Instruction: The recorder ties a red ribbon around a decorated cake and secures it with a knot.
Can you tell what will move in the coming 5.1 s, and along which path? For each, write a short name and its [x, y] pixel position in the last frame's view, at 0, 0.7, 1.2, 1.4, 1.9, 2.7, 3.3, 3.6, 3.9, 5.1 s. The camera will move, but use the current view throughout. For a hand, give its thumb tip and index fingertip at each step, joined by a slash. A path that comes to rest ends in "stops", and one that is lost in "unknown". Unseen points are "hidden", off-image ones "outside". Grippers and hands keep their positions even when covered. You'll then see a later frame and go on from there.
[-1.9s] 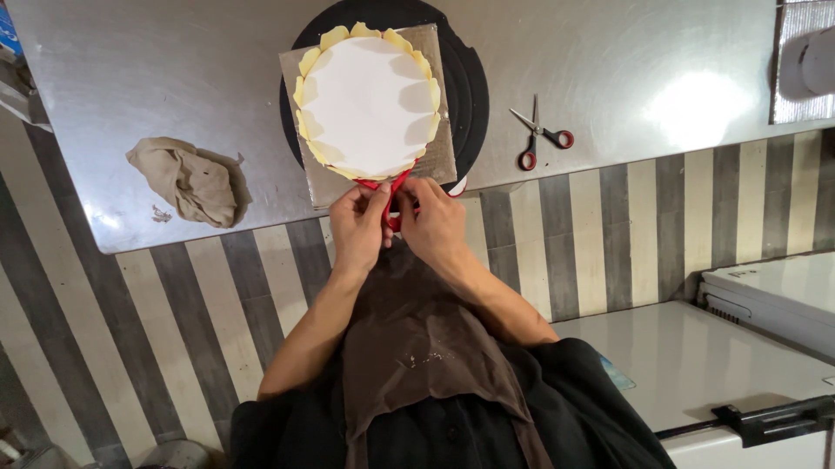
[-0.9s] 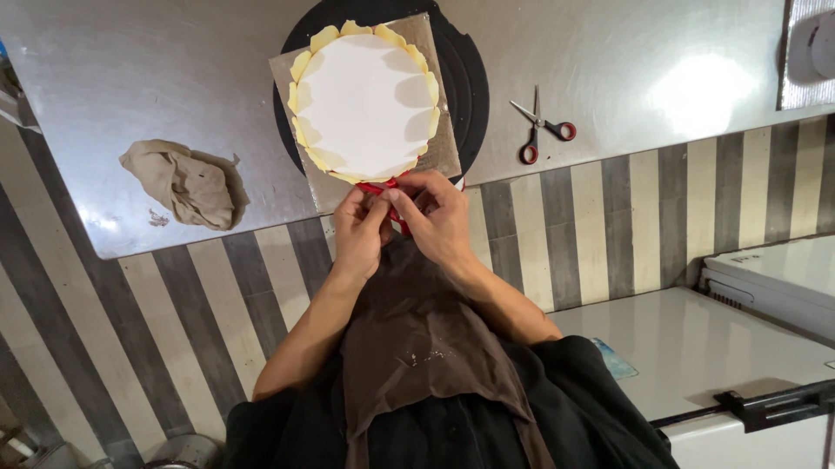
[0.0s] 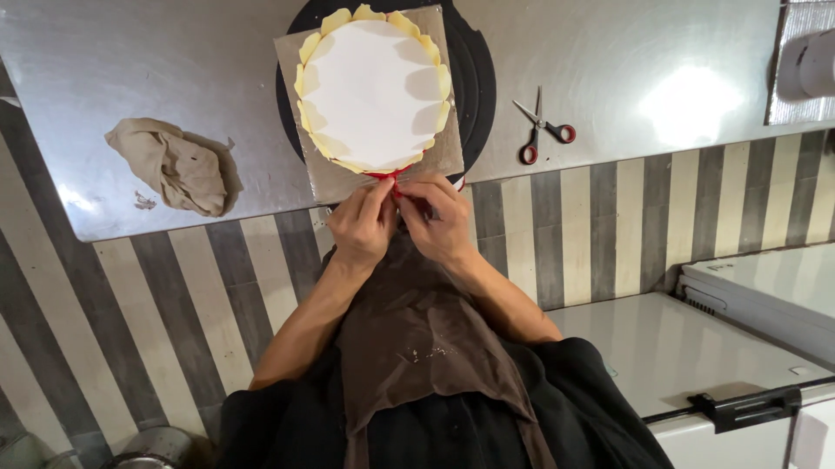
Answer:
red ribbon band with bow: [390, 177] [376, 176] [362, 175] [353, 173] [344, 165] [356, 169] [365, 172] [371, 175] [375, 172] [398, 176]
left hand: [386, 188]/[388, 176] [375, 193]/[373, 183] [355, 183]/[351, 176] [343, 179]/[342, 171] [328, 169]/[323, 164] [360, 182]/[356, 168] [358, 177]/[355, 174] [370, 188]/[366, 185] [380, 195]/[379, 186] [389, 187]/[392, 180]
right hand: [403, 196]/[403, 187] [386, 187]/[379, 176] [393, 187]/[373, 181] [387, 205]/[362, 192] [383, 180]/[364, 177] [383, 180]/[370, 173] [388, 177]/[395, 174] [391, 178]/[410, 182] [404, 181]/[399, 183] [409, 184]/[427, 186]

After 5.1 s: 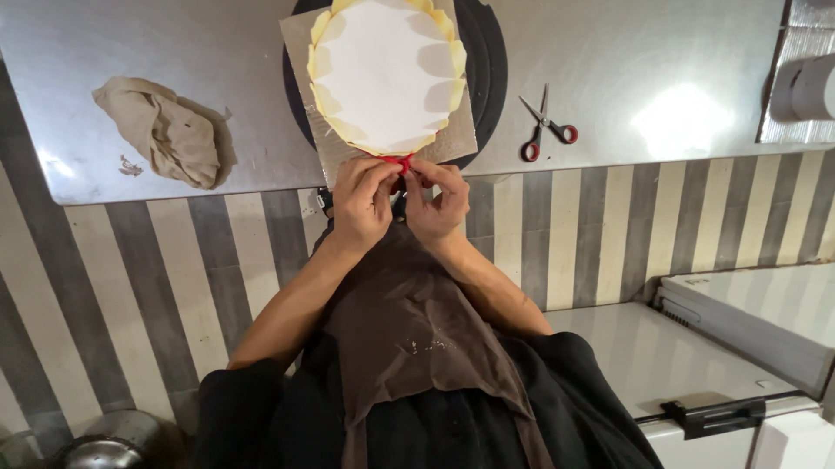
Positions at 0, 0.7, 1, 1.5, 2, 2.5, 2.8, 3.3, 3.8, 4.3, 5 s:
white cake with yellow petals on square board: [386, 76] [386, 76] [386, 76] [386, 76] [386, 76] [386, 76] [386, 76] [386, 76] [382, 62] [368, 76] [373, 90]
red ribbon band with bow: [401, 162] [400, 165] [392, 165] [390, 162] [386, 159] [362, 155] [357, 152] [353, 148] [353, 149] [353, 149] [363, 171]
scissors with red and black handles: [543, 122] [543, 122] [543, 122] [537, 135] [534, 146] [459, 230] [397, 227] [360, 197] [546, 142] [553, 122] [547, 130]
left hand: [391, 172]/[395, 164] [388, 166]/[392, 172] [390, 185]/[356, 167] [407, 192]/[363, 184] [378, 185]/[371, 177] [347, 179]/[360, 192] [340, 182]/[353, 194] [334, 181]/[345, 193] [322, 157]/[293, 129] [310, 187]/[303, 183] [309, 166]/[303, 162]
right hand: [411, 171]/[430, 174] [416, 165]/[433, 175] [511, 150]/[535, 139] [535, 159]/[552, 148] [535, 167]/[547, 167] [462, 266]/[455, 265] [425, 240]/[412, 265] [379, 217]/[384, 239] [522, 160]/[527, 162] [539, 151]/[571, 134] [442, 167]/[457, 153]

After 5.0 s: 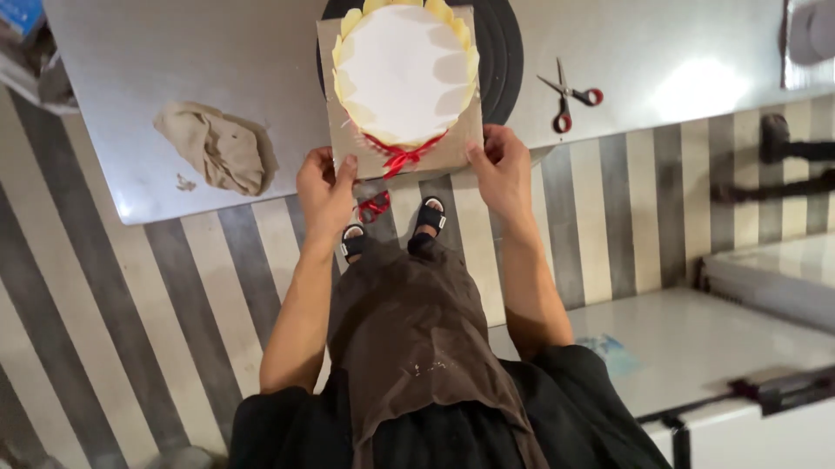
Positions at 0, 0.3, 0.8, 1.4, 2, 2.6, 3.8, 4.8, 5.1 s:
white cake with yellow petals on square board: [403, 78] [438, 127] [570, 326] outside stops
red ribbon band with bow: [401, 156] [407, 207] [505, 331] outside stops
spool of red ribbon: [370, 208] [370, 208] [370, 208] [370, 208] [370, 208] [370, 208] [451, 285] [487, 293] [486, 302]
left hand: [352, 156]/[344, 155] [361, 188]/[355, 184] [514, 294]/[514, 282] [571, 375]/[582, 358] [470, 323]/[479, 311] [350, 240]/[345, 230] [485, 298]/[505, 292] [534, 339]/[546, 321] [520, 350]/[545, 340]
right hand: [474, 142]/[487, 128] [480, 201]/[488, 188] [542, 382]/[556, 368] outside outside [428, 314]/[433, 313] [501, 308]/[495, 285] [574, 350]/[559, 336] [569, 352]/[566, 347]

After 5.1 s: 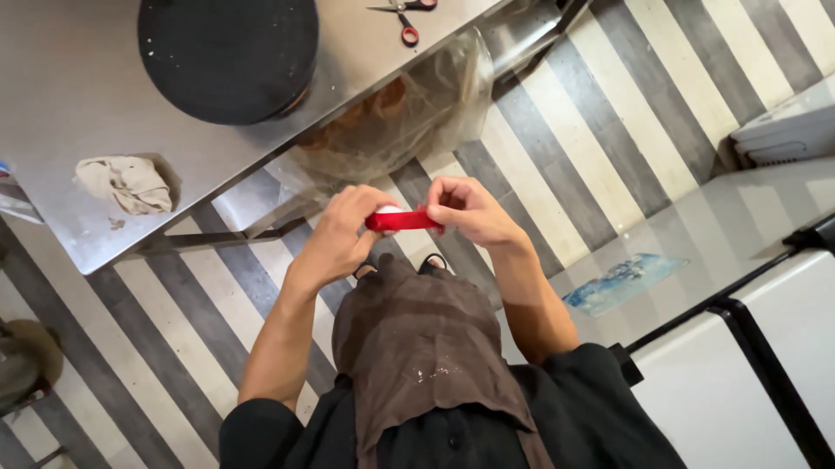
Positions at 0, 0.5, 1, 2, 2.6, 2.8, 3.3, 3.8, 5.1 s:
spool of red ribbon: [386, 218] [382, 223] [393, 232] [377, 204] [411, 193] [426, 183] [562, 179] [653, 177] [757, 230]
left hand: [378, 226]/[389, 203] [386, 233]/[385, 211] [380, 237]/[381, 201] [360, 203]/[370, 176] [402, 186]/[427, 157] [436, 181]/[450, 172] [621, 181]/[635, 177] [738, 173]/[762, 175] outside
right hand: [431, 211]/[436, 211] [401, 233]/[396, 227] [399, 230]/[391, 230] [369, 188]/[367, 196] [407, 172]/[406, 184] [449, 185]/[432, 179] [662, 193]/[625, 184] [798, 180]/[743, 168] outside

